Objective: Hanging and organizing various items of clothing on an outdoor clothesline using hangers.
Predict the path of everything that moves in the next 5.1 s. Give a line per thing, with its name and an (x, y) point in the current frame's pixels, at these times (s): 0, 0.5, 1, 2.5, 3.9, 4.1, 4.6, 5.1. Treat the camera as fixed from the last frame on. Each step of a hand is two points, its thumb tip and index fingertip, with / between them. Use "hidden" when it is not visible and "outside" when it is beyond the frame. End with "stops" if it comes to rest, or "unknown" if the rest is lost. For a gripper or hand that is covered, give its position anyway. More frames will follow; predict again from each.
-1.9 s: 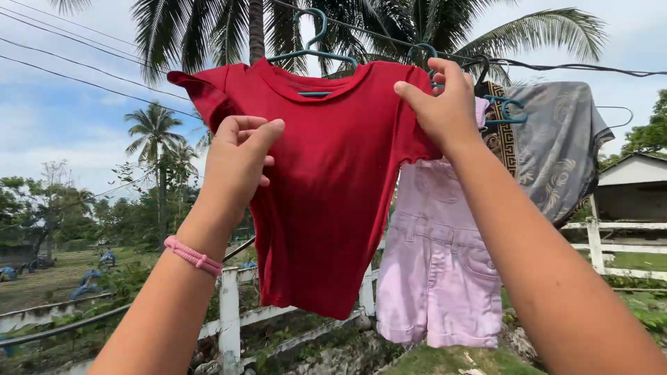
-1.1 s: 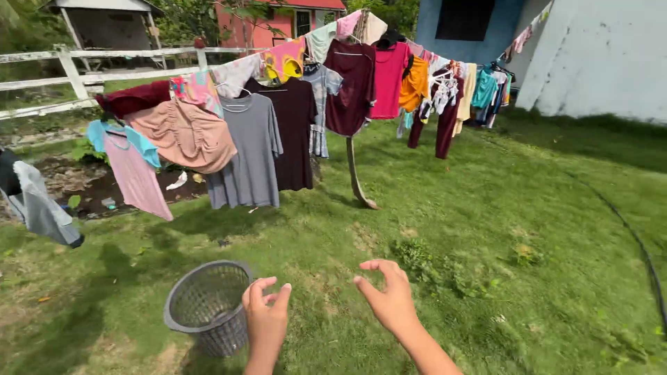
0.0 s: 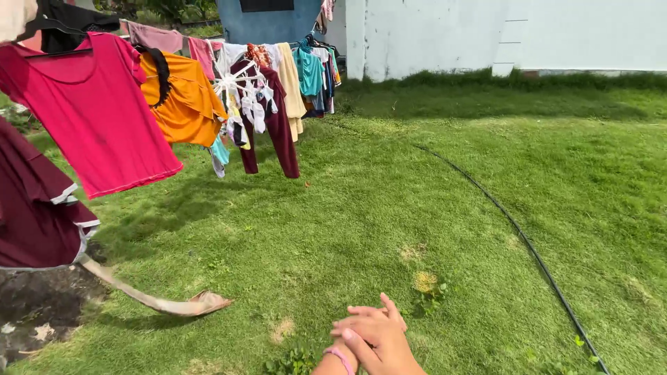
turquoise top on black hanger: (308, 72) (308, 72) (308, 72) (305, 76) (308, 76) (301, 87) (271, 95) (284, 79)
small blue jeans on hanger: hidden hidden hidden (291, 71) (310, 72) (314, 80) (308, 67) (320, 108)
left hand: (393, 321)/(404, 325) (347, 182)/(347, 182) (339, 106)/(336, 106) (307, 69)/(301, 73) (304, 64)/(303, 68) (297, 75)/(294, 79) (257, 78)/(254, 82) (270, 66)/(260, 59)
right hand: (350, 328)/(338, 320) (379, 153)/(381, 155) (362, 97)/(363, 98) (313, 67)/(313, 63) (306, 68)/(307, 71) (307, 72)/(308, 74) (306, 65)/(308, 67) (319, 108)/(317, 109)

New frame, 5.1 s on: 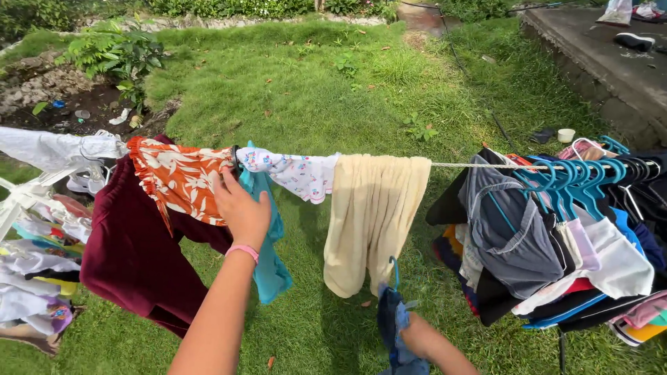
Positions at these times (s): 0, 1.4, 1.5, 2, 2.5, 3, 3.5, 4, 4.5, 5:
turquoise top on black hanger: (268, 245) (262, 229) (262, 229) (262, 229) (262, 229) (262, 229) (262, 229) (262, 229) hidden hidden
small blue jeans on hanger: (398, 333) (336, 255) (336, 255) (336, 255) (336, 255) (336, 255) (336, 255) hidden hidden hidden
gray-blue shirt on hanger: (509, 234) (477, 229) (471, 235) (464, 237) (436, 251) outside outside outside outside outside
lilac baby shirt on hanger: (578, 248) hidden hidden hidden (528, 282) outside outside outside outside outside
black pants with white piping: hidden hidden hidden hidden (516, 325) outside outside outside outside outside
left hand: (264, 193)/(225, 169) (523, 233)/(511, 211) (524, 226)/(499, 204) (531, 212)/(517, 188) (459, 222)/(437, 208) (421, 361)/(401, 345) outside outside outside outside
right hand: (401, 330)/(408, 318) (532, 243)/(574, 228) (533, 243)/(573, 224) (511, 221)/(522, 216) (478, 230)/(484, 220) outside outside outside outside outside

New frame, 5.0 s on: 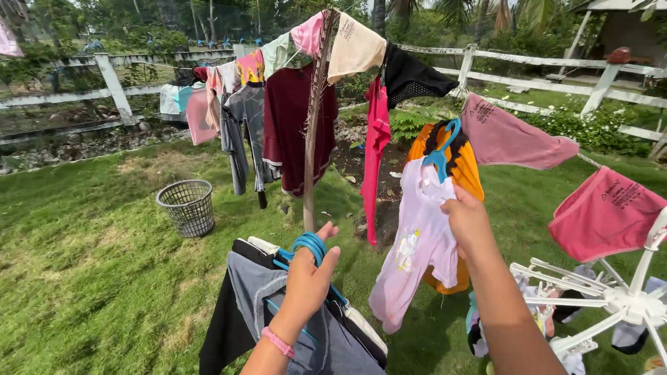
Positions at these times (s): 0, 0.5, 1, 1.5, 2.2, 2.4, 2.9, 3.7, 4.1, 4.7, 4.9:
gray-blue shirt on hanger: (302, 323) (329, 228) (322, 194) (278, 175) (243, 182) (219, 182) (201, 160) (207, 119) (200, 110) (206, 94) (212, 95)
lilac baby shirt on hanger: (419, 240) (419, 159) (409, 149) stops
cream printed blouse on hanger: (365, 328) (378, 253) (381, 223) (352, 157) (377, 134) stops
black pants with white piping: (229, 323) (350, 207) (331, 170) (276, 148) (245, 157) (224, 162) (230, 121) (268, 90) (181, 50) stops
dark brown T-shirt on wire hanger: hidden hidden (242, 113) (242, 113) (242, 113) (242, 113) (242, 113) (242, 113) (242, 113) (241, 128) (237, 124)
left hand: (335, 251)/(330, 225) (327, 164)/(333, 157) (333, 123)/(341, 118) (295, 119)/(310, 124) (228, 109)/(246, 118) (214, 107)/(234, 114) (208, 100)/(215, 116) (206, 63)/(215, 77) (200, 58)/(213, 69) (263, 89)/(267, 89) (256, 89)/(260, 94)
right hand: (443, 205)/(438, 184) (431, 135)/(442, 125) (340, 169)/(341, 175) (355, 59)/(353, 62) (244, 149)/(248, 159) (232, 157)/(231, 163) (267, 79)/(260, 85) (298, 59)/(308, 69) (208, 104)/(215, 107) (224, 91)/(229, 90) (234, 83)/(243, 81)

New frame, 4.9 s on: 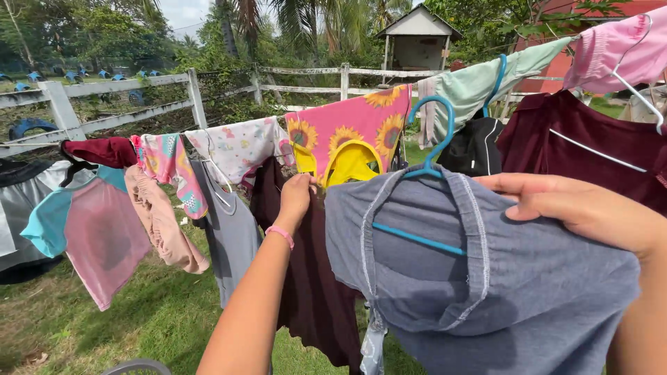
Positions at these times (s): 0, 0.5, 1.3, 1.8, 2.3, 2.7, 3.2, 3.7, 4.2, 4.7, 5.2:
gray-blue shirt on hanger: (469, 276) (366, 198) (368, 199) hidden hidden hidden hidden hidden hidden hidden hidden
dark brown T-shirt on wire hanger: (311, 266) (276, 255) (346, 271) hidden hidden hidden hidden hidden hidden hidden hidden
left hand: (307, 175)/(316, 182) (281, 176)/(287, 186) (535, 290)/(533, 263) outside outside unknown
right hand: (509, 212)/(468, 191) (369, 134)/(359, 129) (545, 316)/(557, 266) unknown

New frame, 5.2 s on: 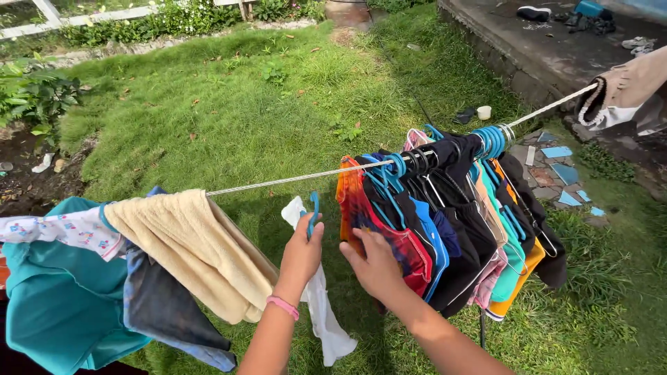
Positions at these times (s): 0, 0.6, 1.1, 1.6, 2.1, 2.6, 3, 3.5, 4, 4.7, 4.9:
white graphic T-shirt on hanger: (318, 286) (301, 255) (281, 269) (254, 276) (241, 307) (271, 308) (291, 288) (257, 344) (257, 373) outside outside
tie-dye T-shirt on hanger: (370, 224) (358, 237) (339, 246) (343, 290) (298, 300) (295, 288) (304, 290) (282, 333) (204, 368) (188, 318) (220, 361)
black pants with white piping: (412, 224) (412, 224) (412, 224) (412, 224) (412, 224) (412, 224) (380, 226) (328, 237) (276, 283) (263, 233) (263, 233)
left hand: (321, 226)/(316, 215) (289, 212)/(294, 207) (270, 207)/(273, 204) (238, 222)/(238, 222) (274, 246)/(283, 241) (309, 230)/(308, 244) (281, 229)/(301, 246) (221, 290)/(252, 295) (164, 352)/(199, 355) (235, 350)/(229, 315) (297, 370)/(286, 324)
right hand: (342, 251)/(357, 228) (383, 205)/(388, 200) (341, 192)/(339, 190) (354, 254)/(350, 254) (317, 238)/(312, 235) (325, 225)/(318, 219) (388, 226)/(408, 200) (327, 230)/(326, 214) (242, 239)/(238, 218) outside outside

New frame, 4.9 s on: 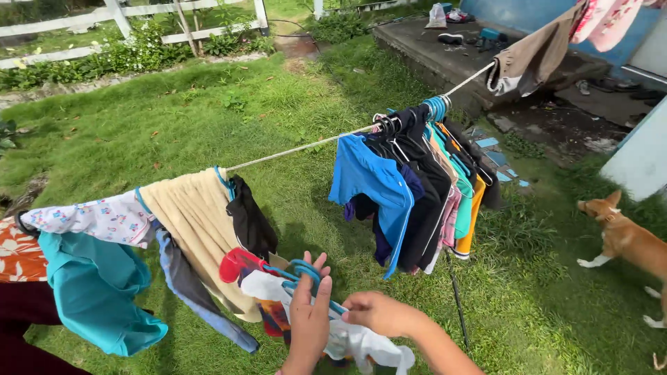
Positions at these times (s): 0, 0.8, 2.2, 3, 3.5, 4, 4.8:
white graphic T-shirt on hanger: (339, 331) (647, 291) outside outside outside outside hidden
tie-dye T-shirt on hanger: (261, 292) outside outside outside outside outside hidden
left hand: (326, 279)/(309, 255) outside outside outside outside outside (542, 179)/(531, 176)
right hand: (342, 319)/(345, 319) outside outside outside outside outside (460, 162)/(453, 148)

